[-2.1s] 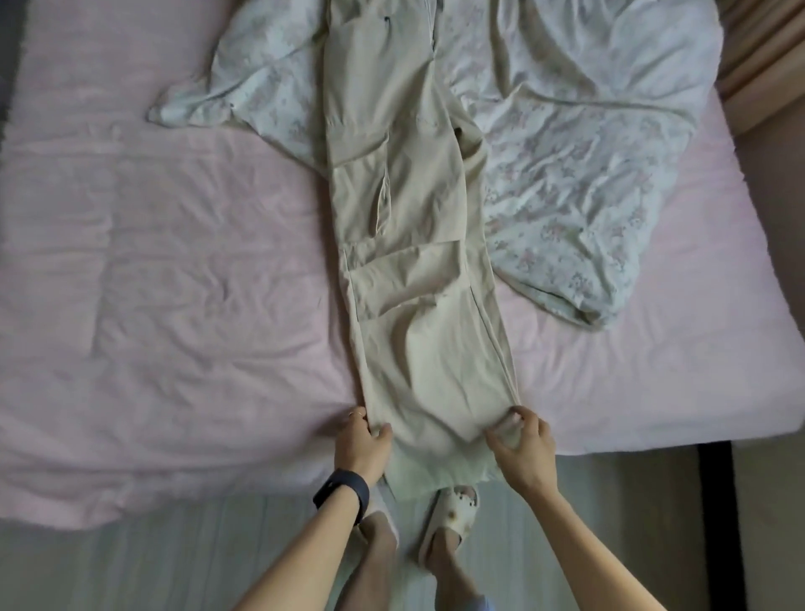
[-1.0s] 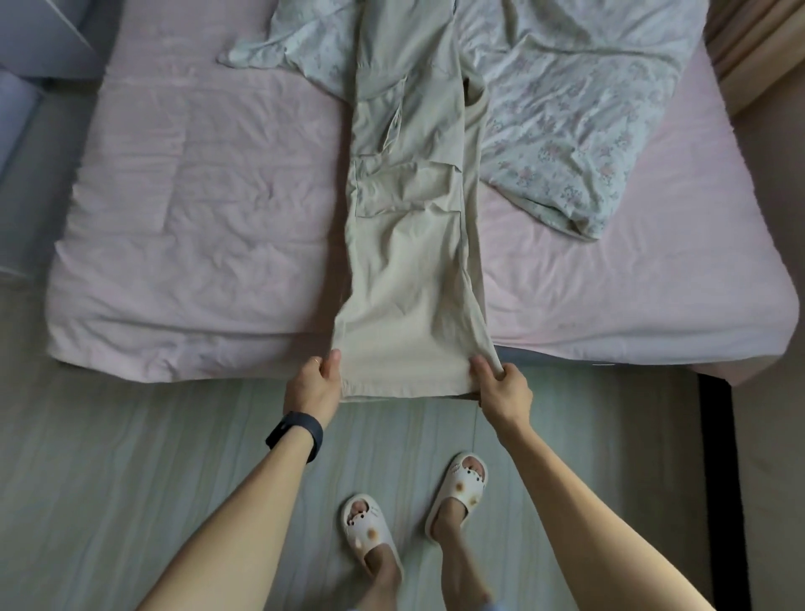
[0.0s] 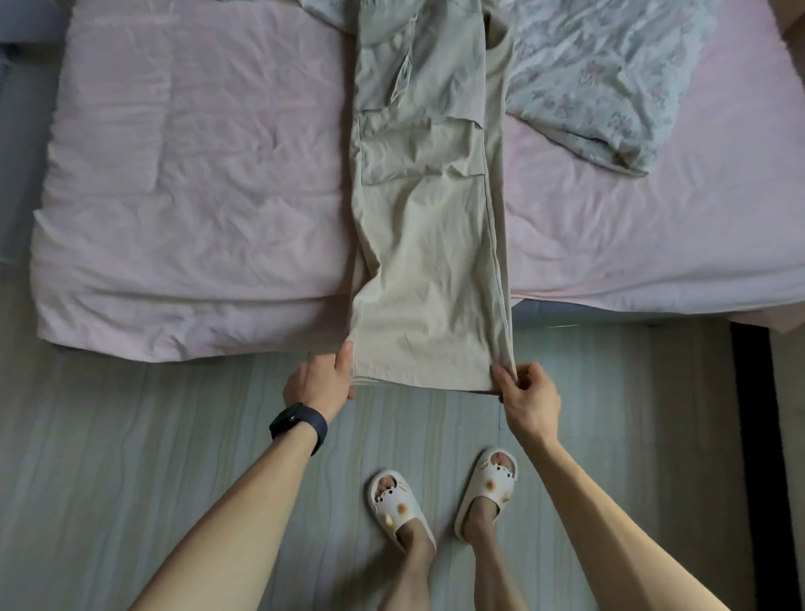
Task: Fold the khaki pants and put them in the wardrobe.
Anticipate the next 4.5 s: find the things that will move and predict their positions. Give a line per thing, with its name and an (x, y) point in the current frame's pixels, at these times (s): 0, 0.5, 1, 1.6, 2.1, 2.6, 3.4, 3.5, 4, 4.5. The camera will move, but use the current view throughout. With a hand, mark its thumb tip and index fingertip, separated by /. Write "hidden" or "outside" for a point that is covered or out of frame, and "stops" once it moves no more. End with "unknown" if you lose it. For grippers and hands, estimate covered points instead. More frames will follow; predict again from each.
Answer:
khaki pants: (428, 164) (427, 136) (445, 83) (448, 76) (436, 76) (453, 57) (465, 83) (461, 87) (463, 70) (442, 69)
left hand: (345, 341)/(346, 379) (367, 322)/(355, 317) (417, 90)/(413, 83) (424, 56)/(447, 60) (430, 42)/(452, 59) (501, 3)/(490, 9) (508, 26)/(522, 20) (501, 33)/(508, 28) (469, 19)/outside (403, 69)/(405, 32)
right hand: (497, 367)/(505, 381) (489, 331)/(509, 317) (511, 128)/(522, 126) (452, 111)/(456, 109) (431, 101)/(426, 110) (489, 108)/(483, 119) (510, 121)/(508, 143) (513, 120)/(502, 136) (485, 127)/(510, 104) (477, 68)/(501, 37)

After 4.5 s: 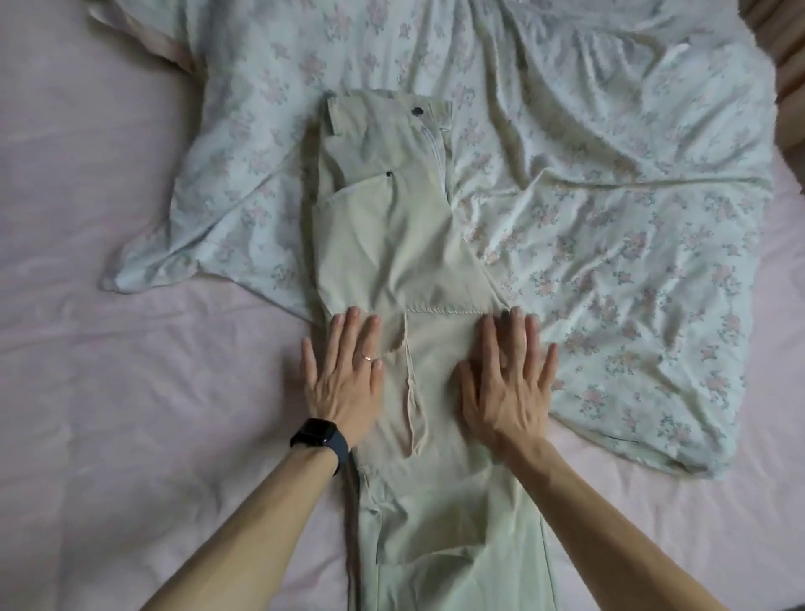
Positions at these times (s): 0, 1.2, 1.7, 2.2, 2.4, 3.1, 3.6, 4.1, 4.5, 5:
khaki pants: (425, 365) (395, 262) (418, 310) (425, 370) (428, 399) (438, 462) (450, 570) outside outside outside
left hand: (374, 362)/(370, 317) (369, 185)/(356, 148) (394, 297)/(391, 260) (433, 518)/(432, 465) (402, 514)/(398, 465) outside outside outside outside outside
right hand: (470, 364)/(495, 319) (400, 183)/(419, 145) (450, 331)/(452, 295) (469, 518)/(472, 463) (506, 540)/(520, 481) outside outside outside outside outside

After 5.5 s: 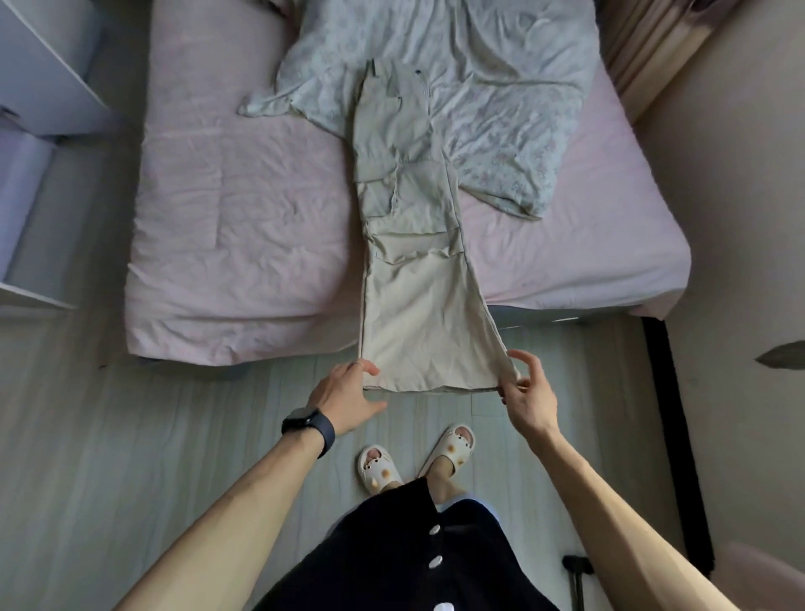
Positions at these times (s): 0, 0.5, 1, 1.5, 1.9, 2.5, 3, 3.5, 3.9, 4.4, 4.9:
khaki pants: (413, 227) (408, 219) (409, 181) (404, 148) (400, 147) (401, 127) (400, 119) (402, 134) stops
left hand: (381, 398)/(375, 373) (352, 379)/(338, 367) (364, 273)/(365, 267) (365, 134)/(355, 142) (354, 95)/(354, 92) (360, 56)/(357, 57) (387, 82)/(383, 64) (378, 93)/(375, 75) (380, 150)/(379, 135) (392, 220)/(386, 186) (381, 200)/(393, 190)
right hand: (501, 372)/(505, 359) (491, 364)/(491, 356) (486, 274)/(486, 269) (469, 141)/(458, 132) (446, 85)/(445, 88) (440, 57)/(440, 57) (413, 79)/(416, 67) (418, 89)/(428, 77) (429, 152)/(438, 138) (428, 212)/(422, 189) (430, 197)/(423, 189)

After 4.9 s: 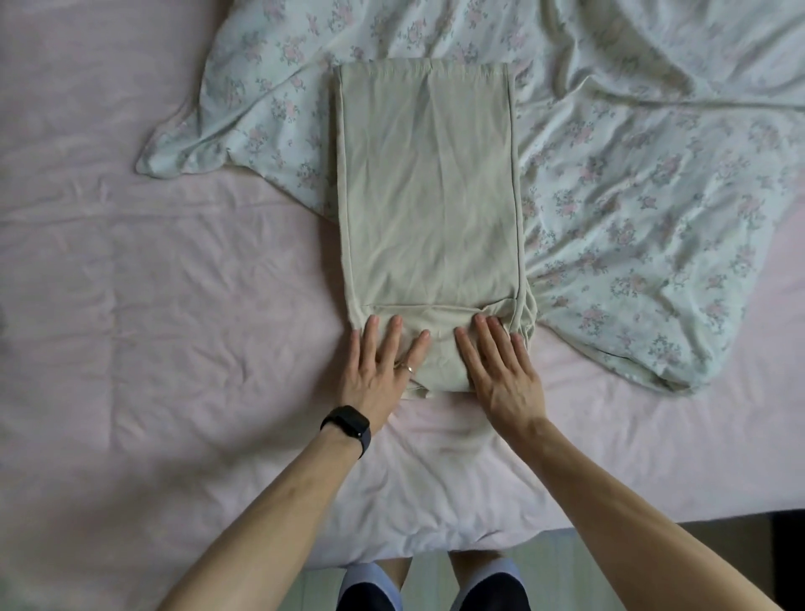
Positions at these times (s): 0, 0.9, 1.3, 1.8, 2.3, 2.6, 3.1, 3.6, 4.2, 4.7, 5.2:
khaki pants: (434, 233) (443, 397) (438, 340) (427, 313) (431, 306) (431, 307) (431, 301) (427, 308) (427, 309) (427, 312) (174, 341)
left hand: (394, 362)/(418, 334) (383, 495)/(411, 451) (364, 295)/(357, 268) (350, 239)/(340, 224) (415, 323)/(410, 272) (414, 310)/(413, 263) (415, 303)/(414, 255) (407, 304)/(378, 258) (416, 311)/(384, 262) (411, 315)/(387, 269) (132, 345)/outside
right hand: (487, 359)/(471, 330) (536, 495)/(496, 460) (497, 273)/(502, 249) (497, 228)/(496, 225) (451, 309)/(463, 267) (439, 298)/(446, 256) (436, 284)/(451, 242) (441, 311)/(483, 273) (434, 313)/(475, 269) (441, 314)/(460, 278) (208, 330)/(232, 113)

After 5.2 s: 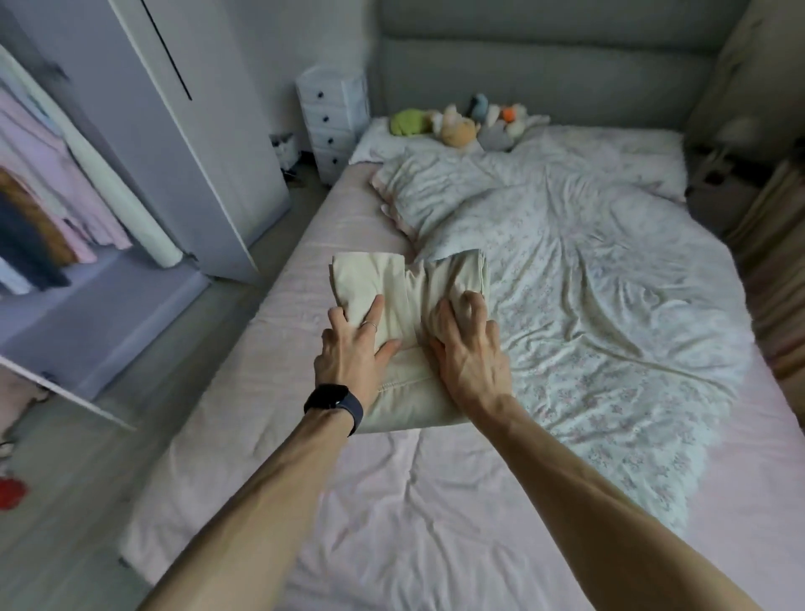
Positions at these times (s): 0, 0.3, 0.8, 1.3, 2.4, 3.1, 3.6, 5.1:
khaki pants: (410, 340) (257, 152) hidden outside outside outside outside outside
left hand: (400, 339)/(377, 295) (210, 130)/(126, 21) unknown
right hand: (426, 335)/(444, 301) (276, 123)/(307, 42) unknown

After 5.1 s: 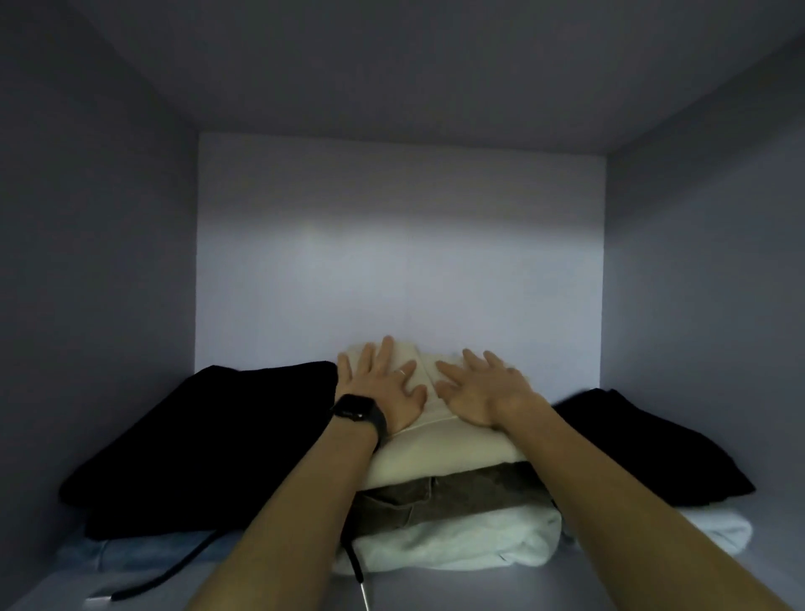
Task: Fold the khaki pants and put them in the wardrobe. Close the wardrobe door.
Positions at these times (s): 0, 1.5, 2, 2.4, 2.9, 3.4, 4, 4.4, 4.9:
khaki pants: (430, 426) (440, 431) (450, 508) stops
left hand: (425, 386)/(411, 358) (432, 490)/(421, 431) outside unknown
right hand: (436, 382)/(440, 360) (484, 536)/(493, 461) outside unknown

